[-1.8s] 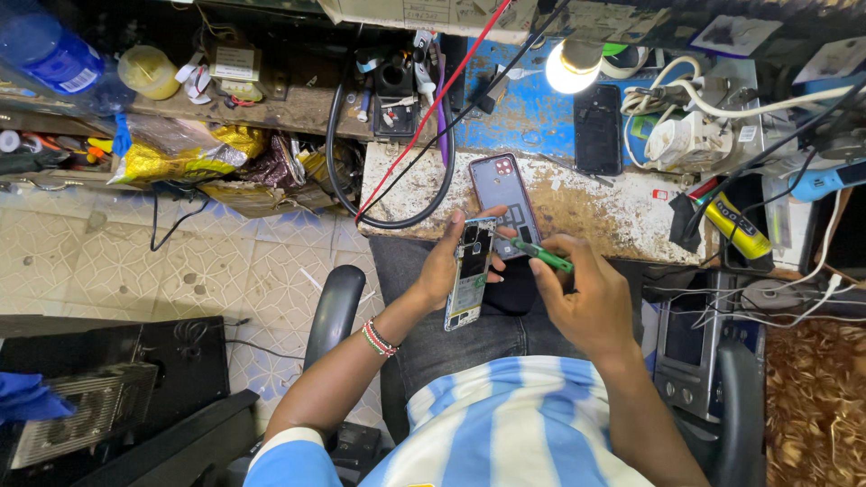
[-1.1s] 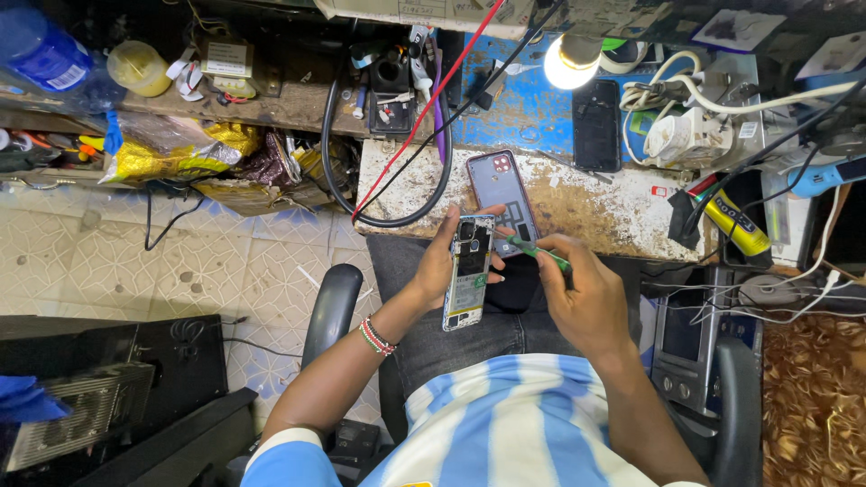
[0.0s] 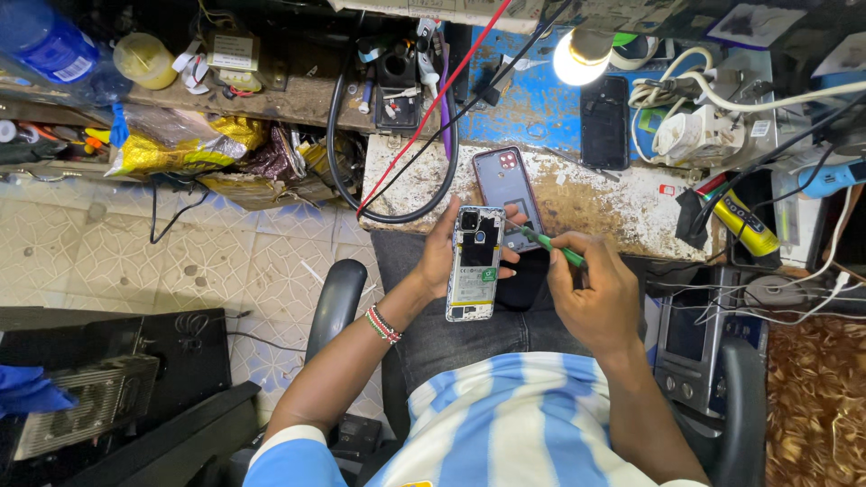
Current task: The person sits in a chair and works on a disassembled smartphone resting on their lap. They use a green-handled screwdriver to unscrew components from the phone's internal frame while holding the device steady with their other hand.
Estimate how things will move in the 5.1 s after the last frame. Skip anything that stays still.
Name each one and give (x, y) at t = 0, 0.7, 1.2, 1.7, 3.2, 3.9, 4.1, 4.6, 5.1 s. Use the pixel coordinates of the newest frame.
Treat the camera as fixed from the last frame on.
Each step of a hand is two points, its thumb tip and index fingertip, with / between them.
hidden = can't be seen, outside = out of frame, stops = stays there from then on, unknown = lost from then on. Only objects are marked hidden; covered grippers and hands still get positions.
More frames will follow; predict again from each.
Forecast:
green-handled screwdriver: (544, 241) (544, 240) (551, 249) (566, 245) (556, 235) (549, 238) (549, 238) (555, 251) (550, 242)
left hand: (455, 199)/(516, 207) (459, 202)/(513, 204) (478, 214)/(520, 213) (472, 213)/(514, 210) (453, 198)/(511, 201) (459, 200)/(520, 211) (458, 201)/(519, 211) (475, 216)/(517, 217) (464, 207)/(513, 209)
right hand: (559, 250)/(556, 241) (560, 243)/(561, 237) (568, 256)/(553, 258) (581, 249)/(574, 233) (563, 242)/(563, 232) (562, 245)/(559, 237) (564, 245)/(560, 238) (576, 243)/(587, 272) (565, 250)/(567, 236)

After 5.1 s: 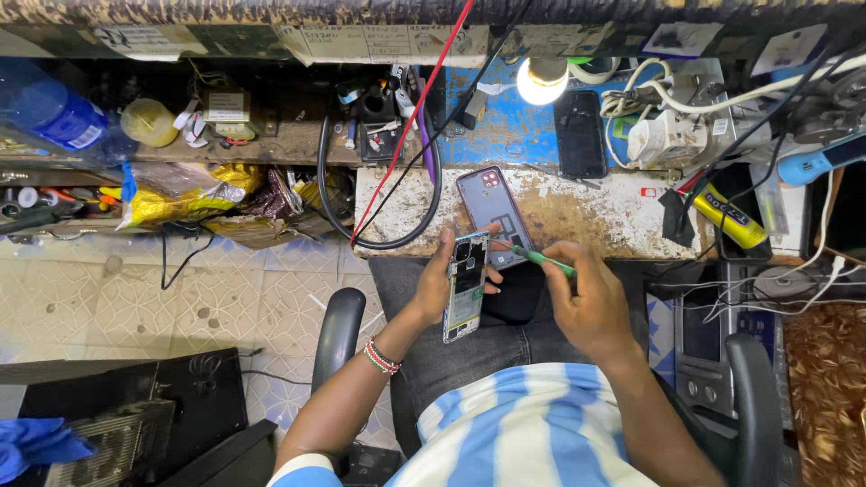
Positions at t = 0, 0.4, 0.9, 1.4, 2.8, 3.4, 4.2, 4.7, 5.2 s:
green-handled screwdriver: (533, 256) (536, 253) (534, 252) (533, 254) (505, 273) stops
left hand: (449, 229)/(499, 227) (450, 228)/(499, 227) (449, 226)/(499, 226) (447, 228)/(500, 228) (436, 220)/(502, 227) (434, 219)/(501, 226) (441, 226)/(493, 225) stops
right hand: (548, 262)/(549, 249) (552, 259)/(552, 248) (551, 261)/(560, 250) (547, 256)/(551, 249) (523, 275)/(515, 267) (526, 269)/(519, 265) (509, 290)/(523, 280) (507, 281)/(506, 275) (510, 281)/(521, 285)

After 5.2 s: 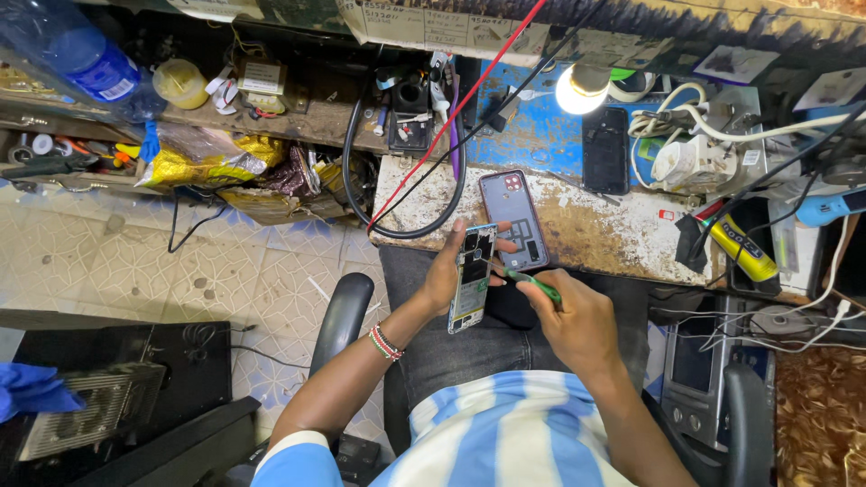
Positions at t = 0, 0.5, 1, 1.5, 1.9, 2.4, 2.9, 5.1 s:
opened smartphone with exposed battery: (472, 277) (470, 277) (470, 270) (474, 269) (472, 270) (474, 269) (474, 267) (474, 244)
green-handled screwdriver: (522, 279) (524, 275) (525, 271) (526, 268) (525, 266) (530, 270) (540, 265) hidden
left hand: (460, 220)/(510, 226) (457, 219)/(509, 226) (459, 218)/(509, 225) (456, 214)/(511, 224) (459, 215)/(510, 225) (457, 215)/(512, 225) (447, 210)/(510, 220) (452, 204)/(505, 223)
right hand: (525, 283)/(535, 289) (541, 279)/(541, 260) (536, 278)/(541, 263) (545, 274)/(541, 261) (543, 275)/(544, 261) (547, 273)/(546, 266) (558, 273)/(556, 264) unknown

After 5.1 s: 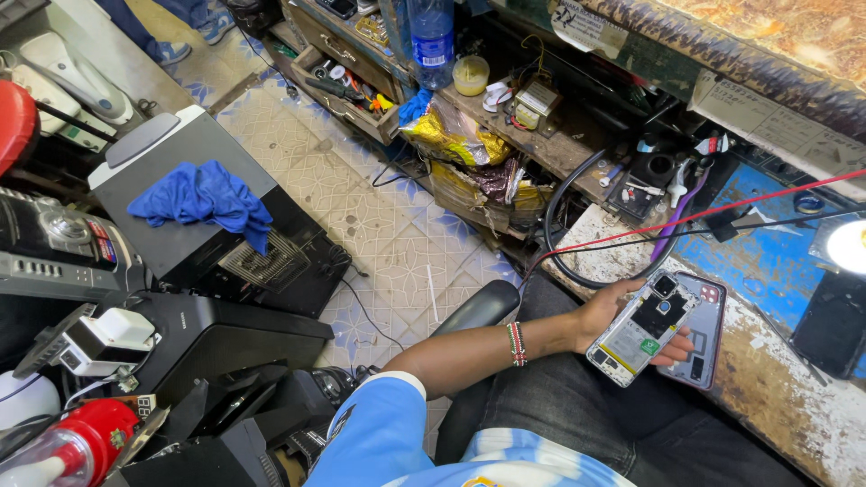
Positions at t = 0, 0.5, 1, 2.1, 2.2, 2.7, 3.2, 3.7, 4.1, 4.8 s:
opened smartphone with exposed battery: (641, 327) (643, 326) (643, 314) (656, 309) stops
green-handled screwdriver: hidden hidden hidden (702, 411) (700, 401) (660, 383) (662, 381) (660, 380) (657, 380) (651, 375)
left hand: (640, 280)/(689, 327) (639, 280)/(694, 326) (631, 268)/(689, 309) (641, 276)/(693, 328) (638, 272)/(692, 321) (634, 272)/(692, 319) (639, 274)/(693, 320) (639, 277)/(692, 322) (637, 279)/(689, 322) (636, 279)/(683, 318)

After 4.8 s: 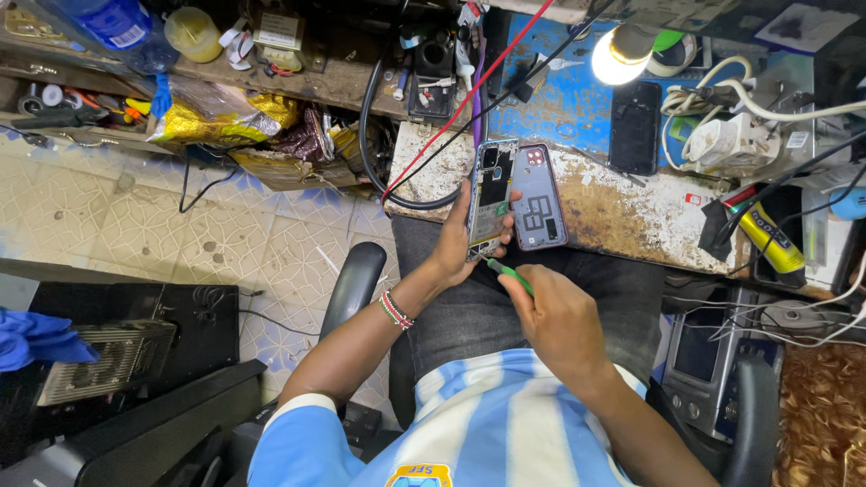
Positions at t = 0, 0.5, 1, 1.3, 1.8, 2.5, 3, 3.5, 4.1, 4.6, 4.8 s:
green-handled screwdriver: (505, 271) (508, 274) (511, 269) (508, 264) (513, 267) (513, 266) (525, 261) (566, 236) (541, 260) (536, 268) (533, 268)
left hand: (462, 183)/(520, 195) (460, 182)/(520, 194) (457, 181)/(516, 193) (455, 179)/(514, 190) (457, 177)/(515, 191) (459, 180)/(518, 194) (454, 179)/(521, 194) (474, 184)/(539, 211) (468, 181)/(533, 204) (451, 175)/(526, 188) (451, 175)/(527, 188)
right hand: (503, 277)/(519, 283) (512, 277)/(530, 292) (507, 275)/(513, 265) (517, 276)/(515, 263) (527, 273)/(522, 261) (522, 276)/(525, 263) (538, 269)/(538, 260) (577, 247)/(580, 242) (559, 268)/(550, 256) (537, 275)/(542, 264) (533, 274)/(537, 264)

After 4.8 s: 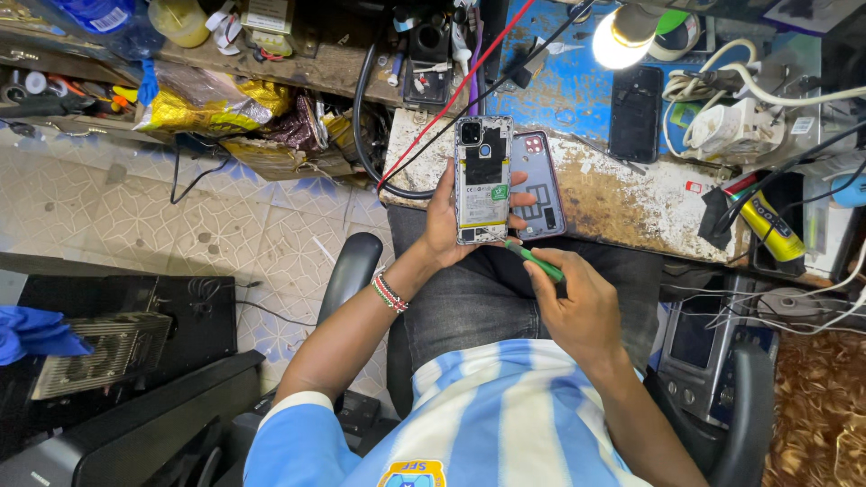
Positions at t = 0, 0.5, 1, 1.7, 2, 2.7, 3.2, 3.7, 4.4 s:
opened smartphone with exposed battery: (482, 180) (484, 182) (484, 183) (482, 182) (480, 182) (481, 184) (479, 183) (497, 193) (492, 188)
green-handled screwdriver: (530, 257) (532, 255) (532, 255) (529, 247) (527, 245) (532, 249) (533, 250) (568, 227) (554, 257)
left hand: (447, 162)/(524, 174) (450, 166)/(523, 175) (451, 166)/(525, 177) (450, 172)/(515, 179) (447, 169)/(514, 177) (447, 168)/(514, 178) (445, 167)/(515, 177) (467, 170)/(534, 190) (460, 167)/(532, 189)
right hand: (530, 263)/(535, 253) (536, 262)/(542, 254) (536, 262)/(541, 255) (527, 256)/(537, 241) (541, 253)/(542, 242) (543, 257)/(544, 241) (541, 254)/(539, 245) (575, 235)/(574, 227) (570, 263)/(567, 256)

